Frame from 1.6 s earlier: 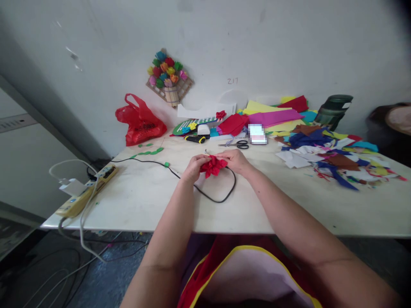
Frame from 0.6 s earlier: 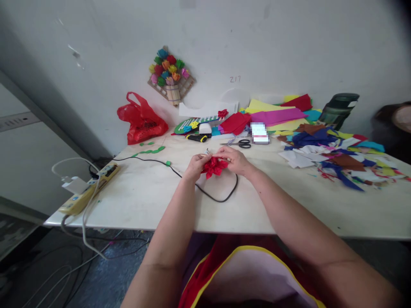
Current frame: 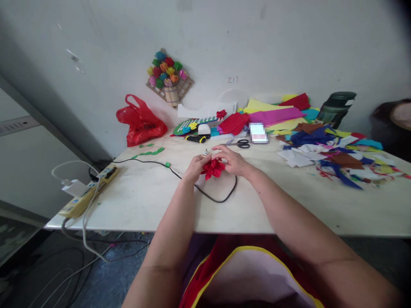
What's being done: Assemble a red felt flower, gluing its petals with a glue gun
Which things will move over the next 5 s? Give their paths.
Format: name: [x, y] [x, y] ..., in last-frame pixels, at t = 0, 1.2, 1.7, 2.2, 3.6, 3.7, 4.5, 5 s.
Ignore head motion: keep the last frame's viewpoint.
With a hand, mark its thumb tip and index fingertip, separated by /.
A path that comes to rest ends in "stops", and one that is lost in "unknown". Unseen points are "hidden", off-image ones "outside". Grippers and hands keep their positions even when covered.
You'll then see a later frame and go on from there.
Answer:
left hand: [215, 155]/[210, 165] [215, 156]/[209, 166] [213, 154]/[206, 165] [209, 159]/[209, 157] [212, 159]/[208, 150] stops
right hand: [222, 163]/[211, 161] [222, 162]/[220, 161] [219, 162]/[212, 157] [219, 159]/[212, 156] [219, 157]/[213, 153] [219, 156]/[213, 153] [218, 157]/[211, 155] [218, 158]/[211, 157]

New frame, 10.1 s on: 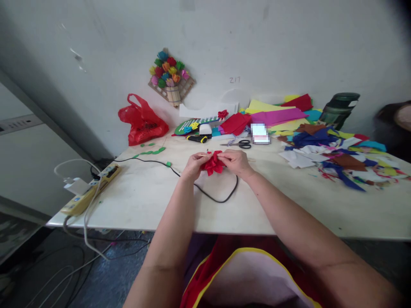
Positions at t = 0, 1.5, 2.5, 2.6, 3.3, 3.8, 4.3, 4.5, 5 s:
red felt flower: [213, 163] [209, 158] [203, 154] stops
white glue gun: hidden [212, 166] [212, 166] [212, 166] [214, 159] [226, 146] [224, 148] stops
thin wooden stick: hidden [219, 153] [261, 168] stops
left hand: [212, 156]/[210, 158] [206, 151]/[205, 155] [199, 147]/[198, 150] [199, 147]/[198, 150] [196, 146]/[197, 149] [195, 146]/[197, 153] [195, 146]/[197, 154] [195, 146]/[198, 153] [197, 147]/[199, 157]
right hand: [219, 157]/[215, 158] [223, 154]/[218, 153] [234, 153]/[235, 150] [228, 156]/[228, 150] [224, 162]/[223, 158] [224, 153]/[226, 150] [220, 156]/[222, 156] [220, 157]/[221, 155] unknown

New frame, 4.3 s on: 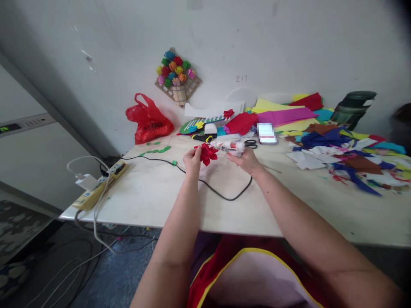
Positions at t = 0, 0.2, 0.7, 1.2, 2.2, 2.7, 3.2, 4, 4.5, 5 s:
red felt flower: [207, 154] [206, 154] [207, 155] [207, 155] [208, 155] [209, 153] [209, 151] [218, 154] [222, 158] [221, 158]
white glue gun: [234, 147] [231, 149] [229, 150] [228, 151] [230, 147] [237, 141] [232, 150] [227, 165] stops
left hand: [201, 145]/[203, 153] [201, 145]/[203, 152] [203, 146]/[205, 156] [204, 146]/[205, 156] [204, 145]/[204, 152] [202, 146]/[202, 150] [202, 146]/[201, 146] [212, 148]/[213, 148] [219, 152]/[221, 153] [220, 154]/[220, 152]

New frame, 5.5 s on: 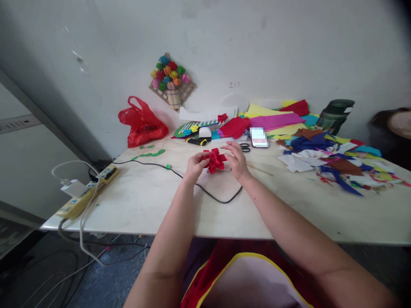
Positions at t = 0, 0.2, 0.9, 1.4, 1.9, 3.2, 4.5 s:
red felt flower: [215, 160] [214, 156] [214, 153] [216, 162] [216, 169] [212, 165] [210, 163]
right hand: [226, 154]/[222, 149] [229, 152]/[225, 148] [222, 155]/[222, 158] [225, 159]/[223, 160] [220, 160]/[222, 162] [218, 162]/[216, 162] [234, 146]/[234, 145]

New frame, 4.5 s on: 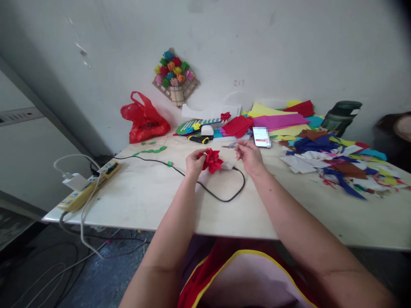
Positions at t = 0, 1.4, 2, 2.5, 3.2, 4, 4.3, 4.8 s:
red felt flower: [212, 161] [214, 161] [214, 161] [215, 160] [219, 166] stops
left hand: [205, 156]/[208, 150] [206, 155]/[209, 150] [209, 155]/[210, 151] [210, 156]/[211, 153] [218, 157]/[216, 158] [217, 158]/[214, 159] stops
right hand: [237, 145]/[237, 143] [222, 154]/[221, 157] [228, 150]/[227, 152] [222, 153]/[223, 153] [224, 157]/[223, 160] [227, 152]/[224, 152] [240, 157]/[237, 154] [244, 165]/[241, 160]

